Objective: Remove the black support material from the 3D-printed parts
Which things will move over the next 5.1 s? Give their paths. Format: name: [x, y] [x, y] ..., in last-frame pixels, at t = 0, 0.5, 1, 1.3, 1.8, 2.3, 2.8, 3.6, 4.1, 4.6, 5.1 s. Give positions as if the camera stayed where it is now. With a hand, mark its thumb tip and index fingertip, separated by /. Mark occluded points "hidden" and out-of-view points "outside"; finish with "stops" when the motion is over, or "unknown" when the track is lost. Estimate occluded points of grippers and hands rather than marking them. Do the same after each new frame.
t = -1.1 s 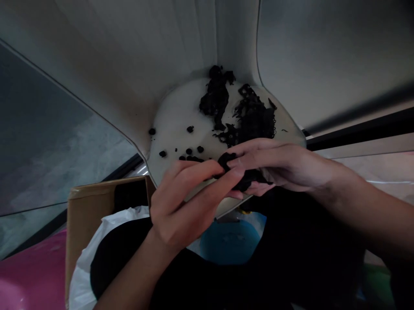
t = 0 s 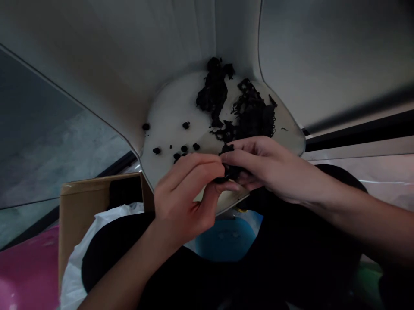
black perforated sheet: [230, 165] [226, 154] [246, 135] [241, 120] [225, 123] [219, 129] [225, 132] [222, 134] [232, 122] [237, 127] [252, 114]
small black part: hidden hidden [168, 151] [187, 149] [184, 154] hidden hidden hidden hidden hidden hidden
left hand: [227, 178]/[230, 179] [219, 174]/[222, 176] [177, 150]/[167, 142] [190, 148]/[196, 140] [202, 155]/[195, 146] [239, 133]/[215, 137] [234, 132]/[227, 138] [215, 129]/[202, 120] [232, 143]/[225, 133] [226, 141]/[225, 140] [167, 121]/[162, 115]
right hand: [209, 160]/[239, 171] [214, 149]/[236, 161] [243, 115]/[251, 134] [245, 116]/[233, 118] [218, 142]/[220, 132] [215, 130]/[235, 139] [217, 131]/[236, 144] [219, 132]/[236, 135] [227, 121]/[236, 127] [214, 127]/[229, 134] [235, 123]/[245, 125]

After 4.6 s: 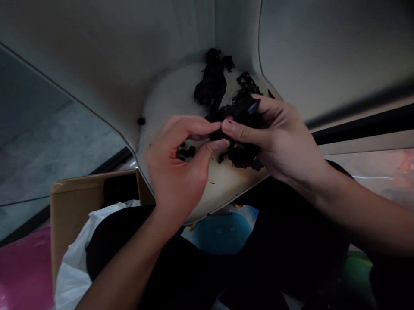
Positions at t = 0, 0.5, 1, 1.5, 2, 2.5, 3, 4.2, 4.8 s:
black perforated sheet: [239, 119] [254, 106] [233, 116] [213, 126] [231, 115] [248, 116] [270, 106] hidden [278, 93]
small black part: hidden [139, 102] [182, 148] hidden hidden hidden hidden hidden hidden
left hand: [227, 134]/[226, 133] [165, 113]/[159, 107] [201, 150]/[197, 141] [236, 130]/[200, 135] [244, 129]/[223, 124] [263, 136]/[236, 124] [277, 145]/[254, 112] [160, 87]/[155, 95] [222, 132]/[213, 137]
right hand: [216, 119]/[230, 127] [237, 116]/[247, 118] unknown

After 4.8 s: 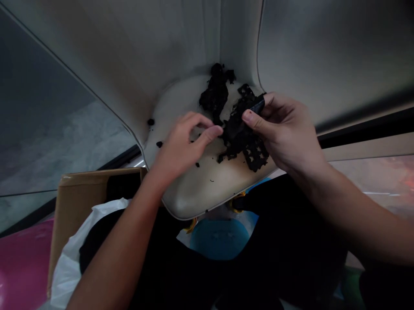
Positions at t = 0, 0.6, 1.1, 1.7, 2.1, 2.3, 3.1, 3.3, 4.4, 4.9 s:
black perforated sheet: [262, 100] [240, 114] [251, 117] [258, 117] [247, 117] [251, 112] [245, 117] [251, 111] [264, 109] [263, 110]
left hand: [221, 133]/[213, 137] [251, 120]/[229, 127] [262, 121]/[251, 129] [236, 120]/[232, 120] [241, 124]/[228, 122] [246, 119]/[230, 130] [201, 137]/[201, 132] [242, 128]/[232, 124] [291, 115]/[258, 126] [246, 115]/[257, 108]

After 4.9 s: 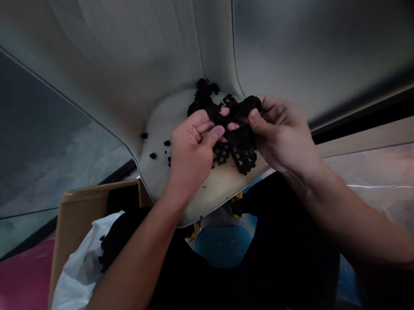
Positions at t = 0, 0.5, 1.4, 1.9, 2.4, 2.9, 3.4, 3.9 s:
black perforated sheet: [234, 121] [251, 103] [209, 122] [215, 125] [230, 117] [225, 119] [220, 121] [213, 123]
left hand: [223, 125]/[230, 119] [178, 128]/[185, 127] [215, 135]/[204, 133] [224, 129]/[218, 132] [209, 124]/[218, 137] [177, 125]/[190, 127] [191, 149]/[191, 145] [212, 132]/[209, 135]
right hand: [244, 108]/[245, 117] [267, 75]/[272, 98] [202, 130]/[213, 126] [205, 126]/[218, 129] [225, 114]/[237, 118] unknown

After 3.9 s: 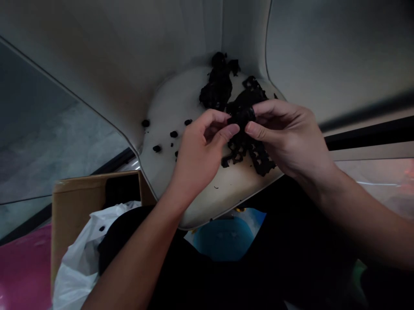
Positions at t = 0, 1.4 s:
black perforated sheet: [243, 114] [262, 106]
left hand: [238, 125]/[235, 129] [191, 141]/[191, 134]
right hand: [240, 126]/[249, 119] [274, 101]/[290, 111]

